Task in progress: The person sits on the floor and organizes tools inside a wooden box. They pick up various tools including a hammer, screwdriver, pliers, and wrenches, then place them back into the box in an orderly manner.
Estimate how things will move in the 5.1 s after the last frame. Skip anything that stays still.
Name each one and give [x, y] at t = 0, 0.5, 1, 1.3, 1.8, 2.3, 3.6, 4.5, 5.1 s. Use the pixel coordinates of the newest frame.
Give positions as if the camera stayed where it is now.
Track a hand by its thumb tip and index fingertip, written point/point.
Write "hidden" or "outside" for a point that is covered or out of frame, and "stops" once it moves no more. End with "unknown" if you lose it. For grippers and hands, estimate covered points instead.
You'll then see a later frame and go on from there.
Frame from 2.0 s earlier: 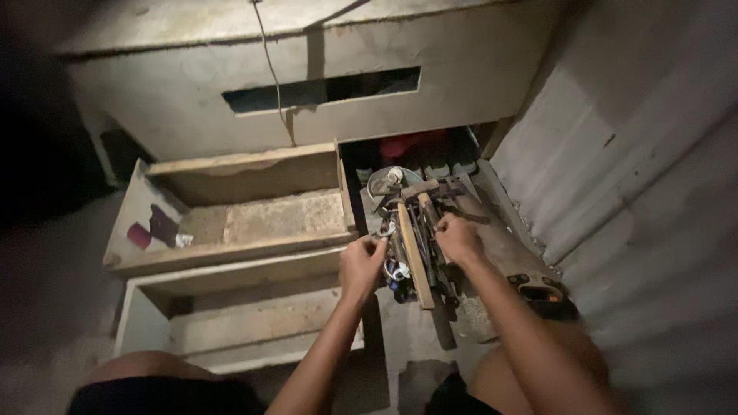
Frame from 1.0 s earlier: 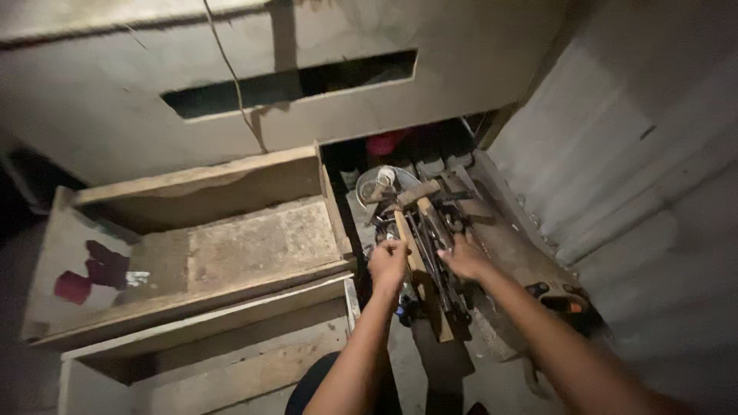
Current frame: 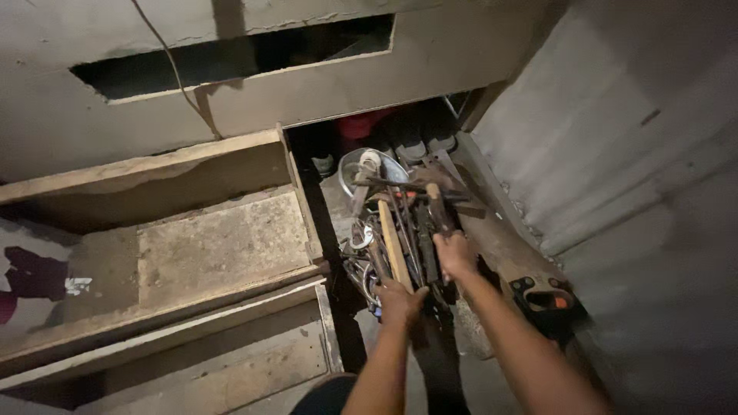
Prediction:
claw hammer with long light wooden handle: [395, 256] [394, 252] [392, 242] [438, 251] [444, 269] [461, 270] stops
small sledgehammer with dark handle: [441, 216] [450, 209] [502, 243] [478, 247] [463, 241] [468, 248] stops
left hand: [427, 288]/[381, 275] [415, 269]/[404, 272] [418, 258]/[409, 264] [453, 266]/[445, 272] [475, 308]/[450, 283] [364, 290]/[347, 293] [352, 294]/[346, 300] [370, 292]/[371, 303] [356, 263]/[351, 261]
right hand: [435, 236]/[445, 250] [440, 231]/[447, 241] [488, 269]/[501, 262] [479, 266]/[494, 260] [459, 240]/[460, 240] [365, 267]/[388, 228] [377, 262]/[378, 255] [356, 261]/[360, 270] [356, 253]/[357, 257]

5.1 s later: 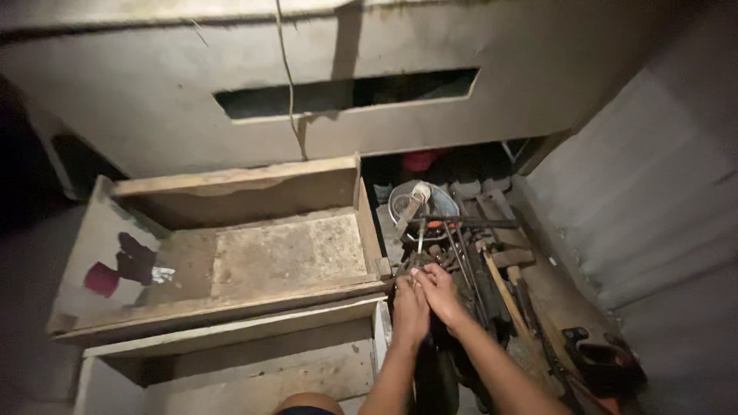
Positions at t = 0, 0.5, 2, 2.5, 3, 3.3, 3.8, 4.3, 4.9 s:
screwdriver with yellowish handle: [417, 256] [350, 356] [360, 367] [354, 361] [367, 364] [379, 366] [356, 376] stops
left hand: [420, 279]/[414, 277] [346, 366]/[343, 366] [365, 371]/[364, 369] [361, 364]/[344, 354] [381, 401]/[375, 390] [385, 376]/[370, 385] [409, 344]/[402, 333] [397, 351]/[396, 335] [408, 348]/[399, 332]
right hand: [417, 271]/[416, 276] [354, 381]/[344, 383] [365, 387]/[354, 364] [440, 340]/[433, 334] [410, 367]/[409, 357] [412, 368]/[412, 359] [394, 328]/[399, 328] [397, 318]/[400, 320] [448, 334]/[429, 331]

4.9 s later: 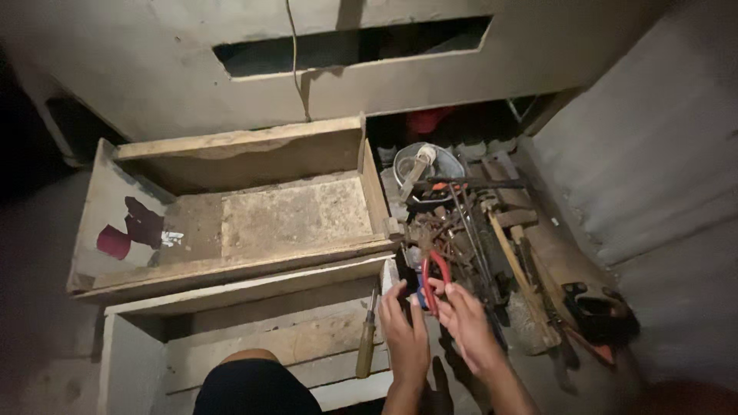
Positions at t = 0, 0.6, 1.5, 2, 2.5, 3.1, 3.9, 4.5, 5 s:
red-handled pliers: [435, 277] [340, 254] [204, 334] [187, 346] [175, 355] stops
left hand: [412, 298]/[403, 284] [326, 277]/[335, 262] [171, 348]/[186, 345] [185, 359]/[196, 354] [187, 364]/[195, 361] [200, 352]/[202, 354] [374, 278]/[371, 273] [435, 289]/[430, 283] [437, 304]/[434, 299]
right hand: [451, 287]/[431, 284] [363, 323]/[343, 307] [201, 354]/[195, 362] [176, 368]/[171, 377] [178, 359]/[174, 362] [218, 317]/[215, 313] [424, 265]/[421, 262] [430, 236]/[425, 232] [426, 235]/[425, 229]

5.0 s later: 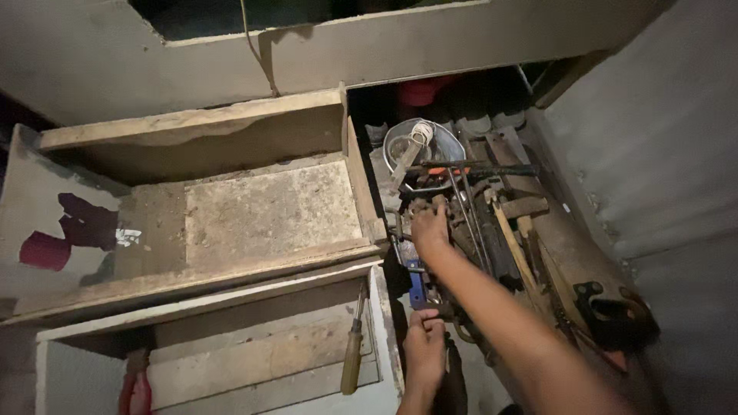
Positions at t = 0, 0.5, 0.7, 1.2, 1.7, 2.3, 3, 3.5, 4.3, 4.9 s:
red-handled pliers: hidden hidden [436, 246] [446, 250] [427, 286] [421, 296] [427, 276] [256, 348] [122, 392] [136, 400]
left hand: [437, 323]/[434, 315] [442, 326]/[436, 320] [438, 324]/[436, 320] [432, 292]/[437, 284] [401, 295]/[418, 280] [390, 303]/[421, 288] [424, 298]/[424, 288] [217, 369]/[236, 367] outside outside/[104, 411]
right hand: [423, 231]/[422, 224] [443, 243]/[443, 237] [460, 269]/[452, 259] [485, 263]/[484, 246] [446, 359]/[444, 339] [465, 323]/[462, 295] [449, 313]/[446, 304] [257, 379]/[250, 369] [127, 388]/[125, 381] [147, 388]/[145, 381]

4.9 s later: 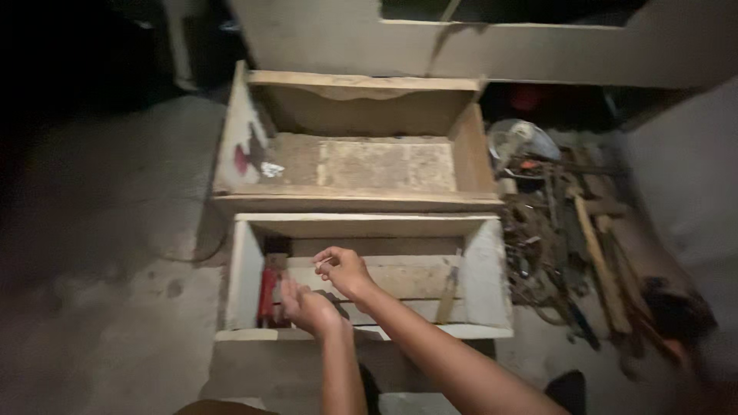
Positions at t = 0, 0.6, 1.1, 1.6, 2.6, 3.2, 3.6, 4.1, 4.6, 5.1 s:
screwdriver with reddish-brown handle: hidden hidden hidden hidden hidden [507, 251] [470, 304] [463, 316] [451, 281] [452, 281]
left hand: [300, 291]/[287, 277] [451, 265]/[442, 256] [491, 272]/[485, 266] [486, 267]/[483, 260] [509, 279]/[508, 273] [495, 250]/[501, 246] [424, 280]/[416, 275] [439, 291]/[433, 294] [450, 317]/[444, 312] [447, 291]/[433, 295]
right hand: [320, 267]/[315, 263] [509, 237]/[507, 232] [509, 250]/[521, 232] [537, 251]/[535, 251] [534, 243]/[542, 241] [534, 232]/[519, 220] [484, 285]/[471, 281] [476, 300]/[465, 301] [455, 279]/[454, 276] [456, 274]/[453, 265]

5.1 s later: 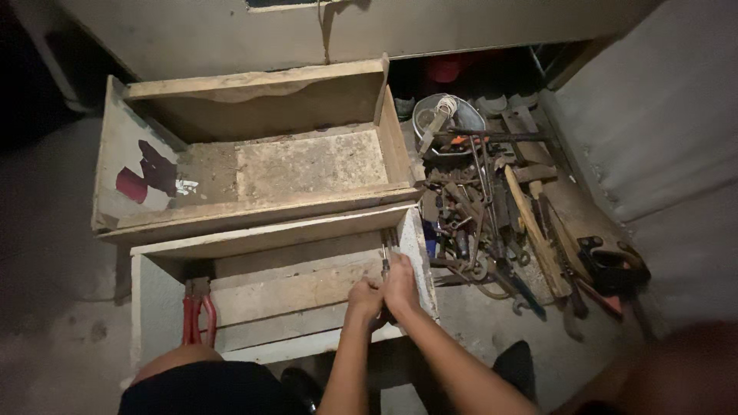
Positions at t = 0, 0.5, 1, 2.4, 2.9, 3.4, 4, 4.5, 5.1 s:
screwdriver with reddish-brown handle: [394, 271] [407, 281] stops
flat steel wrench: hidden hidden hidden [445, 198] [435, 202] [443, 208] [460, 210] [385, 251] [356, 281]
left hand: [388, 283]/[377, 288] [385, 248]/[383, 247] [476, 254]/[472, 252] [472, 276]/[467, 269] [467, 272]/[464, 267] [470, 261]/[466, 255] [457, 235]/[467, 229] [388, 251]/[390, 247] [349, 293]/[349, 283]
right hand: [391, 266]/[389, 256] [401, 241]/[394, 234] [499, 211]/[496, 208] [462, 211]/[464, 210] [437, 209]/[438, 211] [463, 234]/[465, 230] [489, 198]/[495, 195] [388, 285]/[384, 284] [367, 292]/[366, 289]

